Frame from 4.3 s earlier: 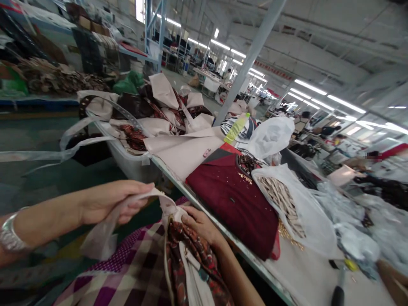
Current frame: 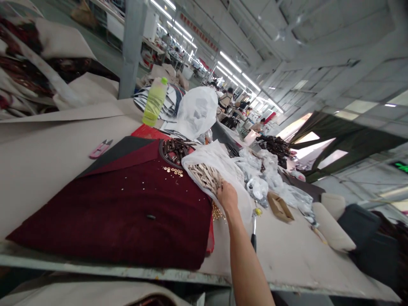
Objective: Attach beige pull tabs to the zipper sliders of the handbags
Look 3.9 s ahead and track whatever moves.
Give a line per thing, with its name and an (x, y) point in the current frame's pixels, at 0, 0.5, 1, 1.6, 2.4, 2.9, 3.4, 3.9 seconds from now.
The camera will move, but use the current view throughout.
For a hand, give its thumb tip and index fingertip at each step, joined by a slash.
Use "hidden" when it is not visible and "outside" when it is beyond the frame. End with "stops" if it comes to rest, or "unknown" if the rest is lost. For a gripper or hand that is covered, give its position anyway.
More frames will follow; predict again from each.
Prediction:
beige pull tab: hidden (169, 243) hidden hidden (165, 253) (166, 257) (168, 256) hidden
black-handled mallet with yellow tip: (254, 228) (254, 228) (254, 228) (254, 228) (254, 228) (255, 232) (254, 237) (175, 263)
right hand: (216, 182)/(218, 183) (150, 255)/(155, 241) unknown

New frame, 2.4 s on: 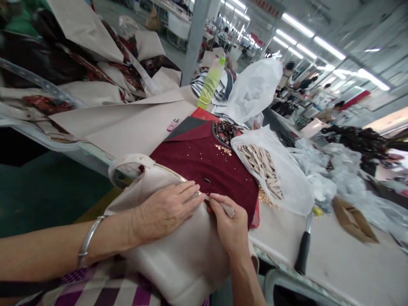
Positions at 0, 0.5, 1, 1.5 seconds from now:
beige handbag with patterned lining: (178, 245) (186, 238) (174, 241) (174, 245)
black-handled mallet with yellow tip: (307, 235) (308, 231) (308, 233) (223, 220)
left hand: (194, 212)/(204, 200) (186, 210)/(204, 204) (181, 208)/(205, 205) (184, 211)/(203, 208)
right hand: (213, 200)/(209, 197) (296, 233)/(309, 237) (300, 256)/(303, 250) (229, 260)/(229, 235)

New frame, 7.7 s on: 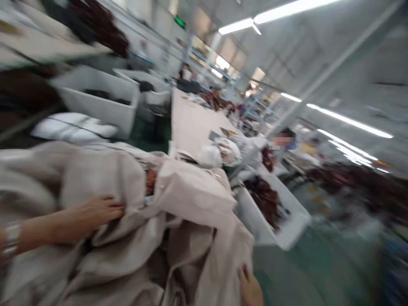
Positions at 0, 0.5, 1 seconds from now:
plastic bin full of beige handbags: hidden (131, 232) (154, 248)

